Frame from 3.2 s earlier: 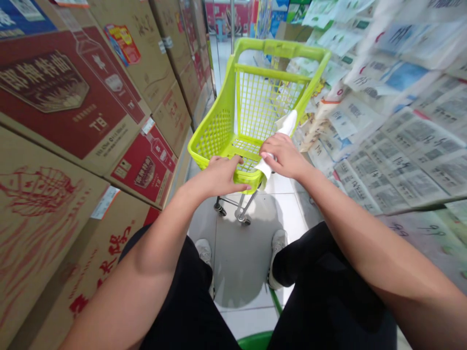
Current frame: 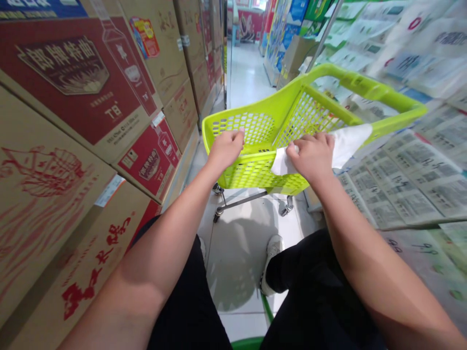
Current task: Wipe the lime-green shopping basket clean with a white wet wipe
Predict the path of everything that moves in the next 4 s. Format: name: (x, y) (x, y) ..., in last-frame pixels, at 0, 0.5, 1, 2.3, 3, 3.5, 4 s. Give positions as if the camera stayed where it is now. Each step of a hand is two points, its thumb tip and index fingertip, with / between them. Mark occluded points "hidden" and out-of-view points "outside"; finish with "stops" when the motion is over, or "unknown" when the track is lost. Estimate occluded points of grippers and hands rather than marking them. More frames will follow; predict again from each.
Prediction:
white wet wipe: (325, 149) (318, 151) (299, 155) (309, 153) (288, 158) (325, 143) (297, 153)
right hand: (288, 145)/(288, 151) (287, 143)/(286, 152) (277, 148)/(276, 155) (278, 155)/(273, 146) (262, 158)/(256, 154) (292, 147)/(284, 144) (272, 151)/(267, 152)

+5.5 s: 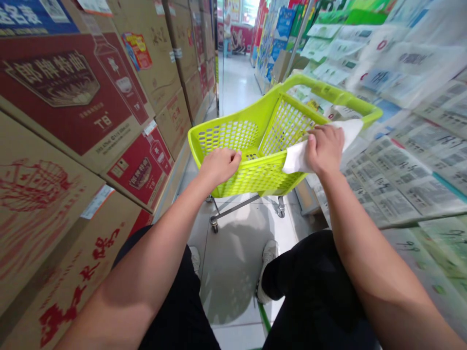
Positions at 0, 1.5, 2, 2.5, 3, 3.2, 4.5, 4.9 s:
white wet wipe: (321, 146) (262, 171) (258, 177) (258, 176) (272, 165) (286, 160) (301, 155) (330, 158)
left hand: (239, 153)/(235, 167) (219, 162)/(223, 151) (218, 163)/(223, 153) unknown
right hand: (303, 139)/(298, 137) (240, 178)/(237, 174) (223, 184)/(239, 184) (283, 150)/(282, 157) (288, 143)/(287, 153) (265, 157)/(264, 158) (269, 157)/(268, 150) (318, 153)/(322, 145)

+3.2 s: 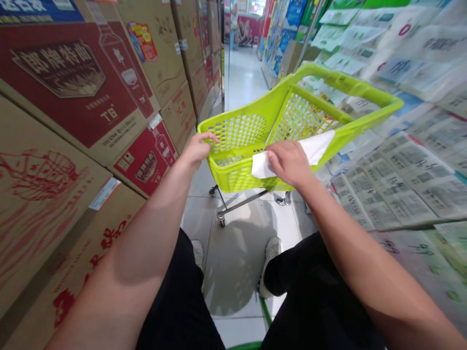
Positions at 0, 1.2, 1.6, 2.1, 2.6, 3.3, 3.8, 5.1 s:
lime-green wheeled shopping basket: (273, 134) (274, 138) (272, 140) (277, 132) (287, 133) (296, 138) (298, 139) (287, 140)
white wet wipe: (293, 156) (310, 150) (342, 153) (307, 162) (269, 161) (320, 137) (322, 129) (340, 132)
left hand: (212, 150)/(218, 144) (231, 149)/(217, 153) (204, 135)/(207, 129) (251, 140)/(254, 128) (246, 126)/(246, 127) (275, 115)/(270, 94) (245, 108)/(245, 108) (259, 114)/(261, 128)
right hand: (272, 152)/(270, 153) (276, 151)/(275, 145) (330, 148)/(334, 139) (330, 154)/(313, 149) (291, 164)/(278, 154) (307, 124)/(294, 102) (289, 130)/(277, 129) (350, 111)/(343, 127)

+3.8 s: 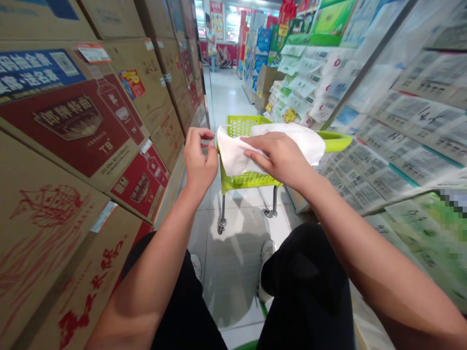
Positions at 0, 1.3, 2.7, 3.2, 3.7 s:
lime-green wheeled shopping basket: (255, 156) (251, 156) (244, 154) (250, 160) (251, 165)
white wet wipe: (270, 148) (291, 146) (300, 168) hidden hidden
left hand: (215, 138)/(216, 137) (224, 142)/(229, 150) (177, 121)/(184, 119) (239, 147)/(223, 133) (216, 140)/(206, 135)
right hand: (246, 151)/(241, 149) (292, 132)/(295, 141) (315, 153)/(292, 151) unknown

